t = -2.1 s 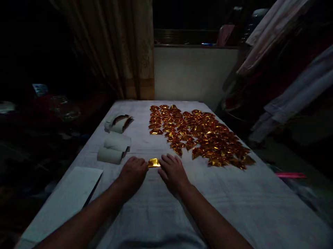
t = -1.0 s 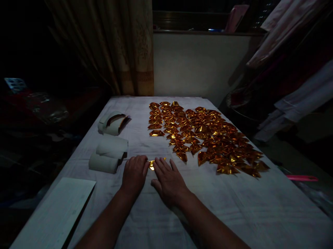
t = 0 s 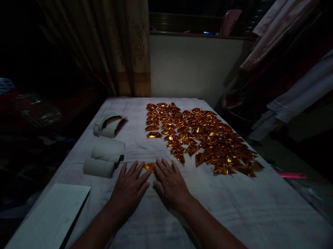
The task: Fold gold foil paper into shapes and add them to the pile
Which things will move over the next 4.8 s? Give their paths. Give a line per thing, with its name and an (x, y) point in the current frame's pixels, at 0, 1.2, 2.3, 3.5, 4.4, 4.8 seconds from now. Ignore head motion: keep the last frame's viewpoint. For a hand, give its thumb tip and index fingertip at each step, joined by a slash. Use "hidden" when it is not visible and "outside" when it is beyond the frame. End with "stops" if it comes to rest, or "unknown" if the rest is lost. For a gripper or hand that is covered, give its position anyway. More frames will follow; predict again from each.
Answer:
small folded gold foil piece: (150, 167) (153, 157) (150, 154) (150, 156) (151, 156) (151, 152)
left hand: (146, 182)/(152, 170) (151, 161)/(146, 165) (147, 158)/(145, 153) (142, 156)/(143, 157) stops
right hand: (154, 181)/(153, 165) (160, 155)/(157, 150) (157, 158)/(154, 153) (159, 156)/(154, 155) (159, 156)/(154, 156) (162, 152)/(161, 154)

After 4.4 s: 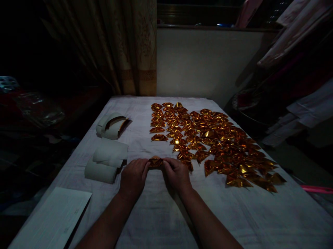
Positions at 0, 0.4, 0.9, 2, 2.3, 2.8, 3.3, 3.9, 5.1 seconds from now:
small folded gold foil piece: (156, 163) (156, 158) (159, 144) stops
left hand: (149, 163)/(148, 164) (148, 161)/(148, 162) (145, 160)/(146, 163) (146, 160)/(146, 164) (146, 160)/(146, 164) (145, 160)/(146, 164) (145, 160)/(146, 164) (145, 160)/(146, 164) (114, 164)/(112, 147)
right hand: (164, 162)/(159, 161) (168, 158)/(166, 160) (169, 143)/(169, 145) (165, 140)/(166, 138) (158, 144)/(158, 133) (155, 130)/(158, 124) (156, 128)/(159, 122) (156, 132)/(158, 127) (162, 171)/(156, 166)

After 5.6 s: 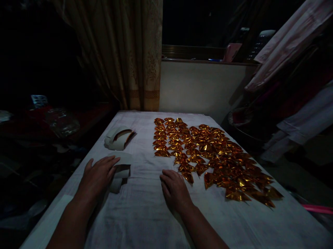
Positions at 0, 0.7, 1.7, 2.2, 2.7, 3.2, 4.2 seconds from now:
gold foil sheet with white back: hidden (126, 151) (156, 183) (156, 197) (154, 199) (157, 188) (165, 181)
curled white-backed foil sheet: (114, 185) (112, 215) (103, 203) (103, 203) (103, 203) (103, 203) hidden
left hand: (114, 165)/(119, 159) (115, 154)/(116, 153) (147, 172)/(150, 173) (152, 180)/(148, 174) (154, 176)/(148, 176) (156, 182)/(155, 178) (113, 195)/(116, 187)
right hand: (164, 182)/(159, 177) (164, 182)/(159, 176) (167, 189)/(164, 192) (175, 202)/(165, 203) (174, 203)/(167, 211) (169, 184)/(165, 184) (172, 187)/(170, 189)

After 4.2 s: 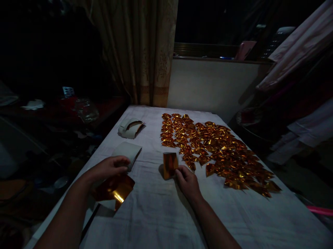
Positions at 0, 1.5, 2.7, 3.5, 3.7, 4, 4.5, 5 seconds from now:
gold foil sheet with white back: (170, 165) (169, 166) (171, 165) (165, 179) stops
gold foil sheet with white back: (114, 190) (116, 174) stops
left hand: (129, 169)/(130, 165) (132, 146)/(124, 138) (139, 150)/(131, 143) (166, 171)/(163, 158) (165, 170)/(162, 172) (161, 169)/(158, 172) (162, 171)/(157, 175) (162, 170)/(156, 176)

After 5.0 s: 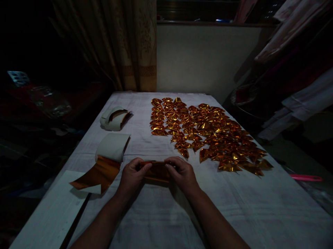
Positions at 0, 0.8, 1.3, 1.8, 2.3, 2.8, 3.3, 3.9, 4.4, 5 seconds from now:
left hand: (151, 164)/(145, 170) (150, 164)/(145, 169) (149, 164)/(143, 172) (147, 165)/(148, 158) (158, 173)/(162, 168) (154, 172)/(160, 167) (153, 174)/(159, 166) (155, 175)/(159, 168) (159, 176)/(160, 165) (145, 177)/(151, 166)
right hand: (168, 165)/(164, 163) (166, 165)/(169, 166) (166, 164)/(168, 161) (166, 159)/(164, 157) (166, 159)/(164, 158) (162, 170)/(160, 169) (157, 173)/(161, 171) (171, 172)/(168, 165) (159, 192)/(158, 170) (162, 194)/(160, 172)

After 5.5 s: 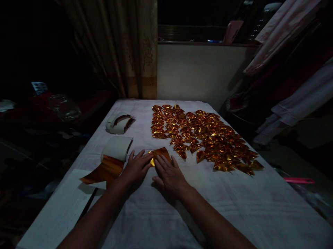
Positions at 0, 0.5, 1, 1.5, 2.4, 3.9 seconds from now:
left hand: (147, 165)/(154, 156) (150, 163)/(154, 157) (149, 163)/(153, 158) (150, 162)/(156, 157) (155, 159)/(159, 151) (156, 164)/(157, 163)
right hand: (152, 178)/(153, 160) (150, 175)/(151, 159) (160, 158)/(157, 150) (162, 151)/(156, 145) (160, 162)/(160, 152) (164, 168)/(160, 160)

